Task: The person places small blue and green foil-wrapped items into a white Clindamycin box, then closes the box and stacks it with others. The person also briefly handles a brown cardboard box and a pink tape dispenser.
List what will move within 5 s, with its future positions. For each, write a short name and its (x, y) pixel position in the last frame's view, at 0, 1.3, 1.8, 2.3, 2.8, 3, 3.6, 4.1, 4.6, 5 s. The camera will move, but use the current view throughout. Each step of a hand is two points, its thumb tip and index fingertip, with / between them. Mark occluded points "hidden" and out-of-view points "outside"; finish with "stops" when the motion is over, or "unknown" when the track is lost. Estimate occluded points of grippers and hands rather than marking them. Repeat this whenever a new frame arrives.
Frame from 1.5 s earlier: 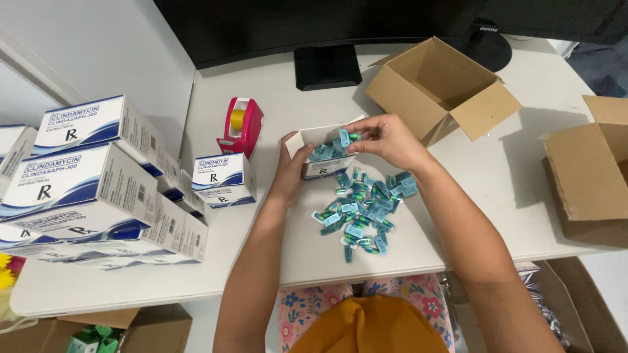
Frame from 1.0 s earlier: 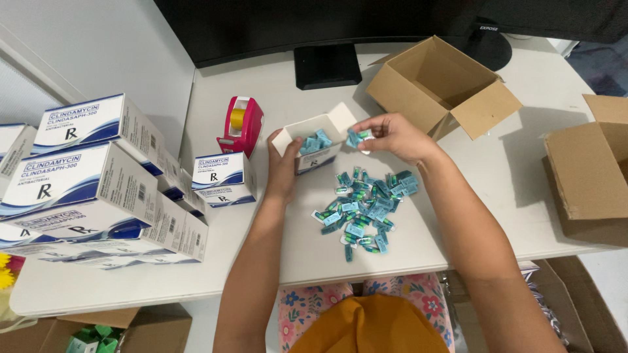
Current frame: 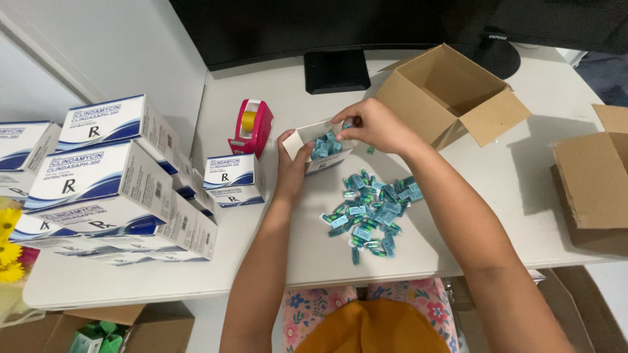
blue-green foil capsule packet: hidden (351, 179) (345, 130) hidden hidden hidden hidden hidden hidden hidden
left hand: (310, 144)/(296, 130) (297, 141)/(284, 133) (304, 143)/(293, 132) (296, 141)/(284, 132) (299, 142)/(288, 133) (300, 142)/(288, 132) (301, 142)/(289, 133) (302, 142)/(290, 132) (300, 142)/(288, 133) (309, 146)/(300, 135)
right hand: (338, 141)/(334, 124) (355, 190)/(345, 179) (335, 141)/(337, 127) (360, 189)/(356, 183) (356, 170)/(352, 164) (348, 177)/(347, 172) (334, 180)/(329, 176) (346, 197)/(341, 193) (357, 184)/(350, 178) (344, 132)/(339, 128)

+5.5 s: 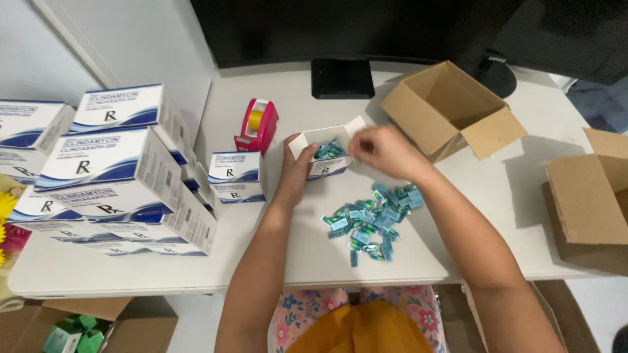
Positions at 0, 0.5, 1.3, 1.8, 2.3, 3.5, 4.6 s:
right hand: (356, 153)/(354, 153) (380, 188)/(374, 179) (369, 155)/(359, 147) (372, 188)/(368, 187) (371, 185)/(361, 179) (349, 161)/(346, 157) (333, 136)/(337, 103)

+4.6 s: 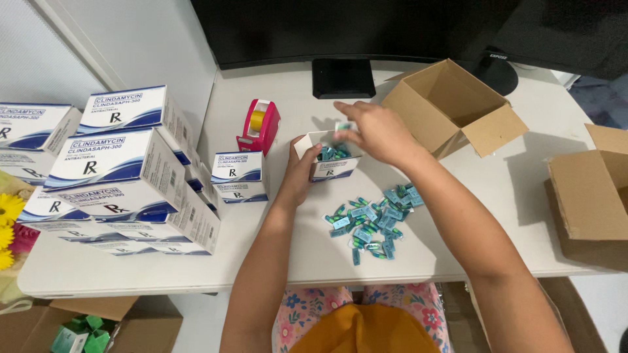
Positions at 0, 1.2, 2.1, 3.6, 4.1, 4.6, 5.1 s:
open white Clindamycin box: (332, 156) (330, 155) (325, 147) (317, 140) (323, 141) stops
small brown cardboard box: (448, 109) (448, 109) (448, 109) (412, 136) (439, 119) stops
larger brown cardboard box: (594, 198) (594, 198) (594, 198) (594, 198) outside (615, 217) outside
blue-green foil capsule packet: hidden hidden hidden hidden hidden (547, 213) (541, 191)
left hand: (318, 148)/(309, 138) (316, 147)/(308, 135) (308, 144)/(298, 134) (302, 140)/(287, 128) (307, 139)/(293, 127) stops
right hand: (334, 136)/(338, 104) (349, 108)/(344, 95) (378, 157)/(374, 145) (435, 182)/(430, 175) (586, 200)/outside (550, 247)/(548, 242) (576, 221)/(589, 226)

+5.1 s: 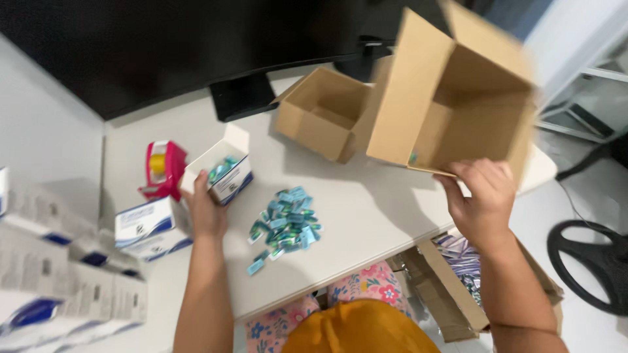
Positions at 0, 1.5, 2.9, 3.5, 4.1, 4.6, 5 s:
open white Clindamycin box: (222, 170) (209, 178) (209, 172) (204, 174) (212, 173) (233, 173) (217, 168)
larger brown cardboard box: (463, 103) (318, 113) (465, 139) (448, 134) stops
pile of blue-green foil packets: (286, 226) (286, 226) (286, 226) (263, 225) (278, 221) stops
blue-green foil capsule packet: (413, 157) hidden (283, 172) (283, 172) hidden hidden hidden
left hand: (202, 174)/(185, 168) (190, 180)/(177, 173) (189, 176)/(178, 170) (184, 178)/(174, 171) (193, 175)/(182, 168) (222, 181)/(202, 162) (205, 176)/(183, 163)
right hand: (443, 175)/(451, 176) (352, 141)/(332, 133) (460, 160)/(472, 148) (247, 280)/(225, 276) (291, 181)/(283, 176) (253, 157)/(252, 151) (278, 193)/(268, 187)

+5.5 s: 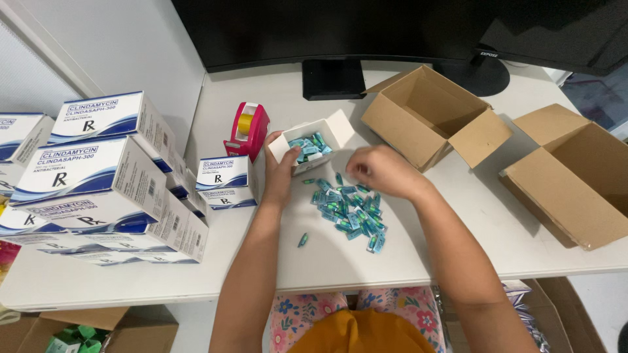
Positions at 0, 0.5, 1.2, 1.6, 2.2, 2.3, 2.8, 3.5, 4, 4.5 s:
left hand: (297, 149)/(282, 132) (303, 152)/(291, 135) (306, 152)/(293, 136) (289, 147)/(271, 134) (287, 145)/(271, 133) (286, 145)/(269, 133) (292, 147)/(273, 134) (291, 146)/(276, 135) (299, 150)/(286, 137) (301, 150)/(287, 137)
right hand: (353, 175)/(349, 170) (351, 160)/(348, 153) (338, 163)/(332, 149) (320, 192)/(319, 184) (328, 183)/(320, 180) (327, 192)/(318, 188) (316, 166)/(315, 157) (303, 197)/(300, 190) (314, 175)/(311, 166) (319, 166)/(314, 156)

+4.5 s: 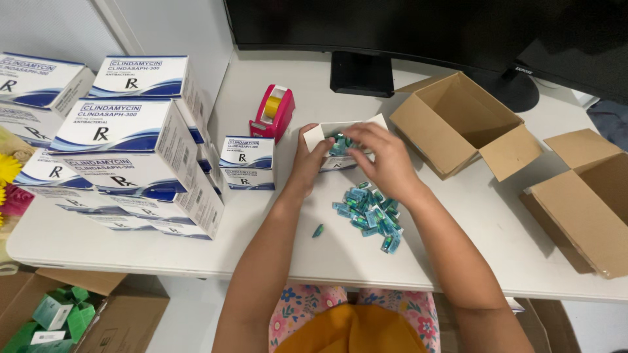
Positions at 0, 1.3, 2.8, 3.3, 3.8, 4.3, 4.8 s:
right hand: (352, 159)/(349, 148) (384, 153)/(378, 142) (371, 171)/(368, 167) (380, 182)/(377, 180) (357, 192)/(356, 187) (355, 203)/(346, 193) (365, 200)/(362, 195)

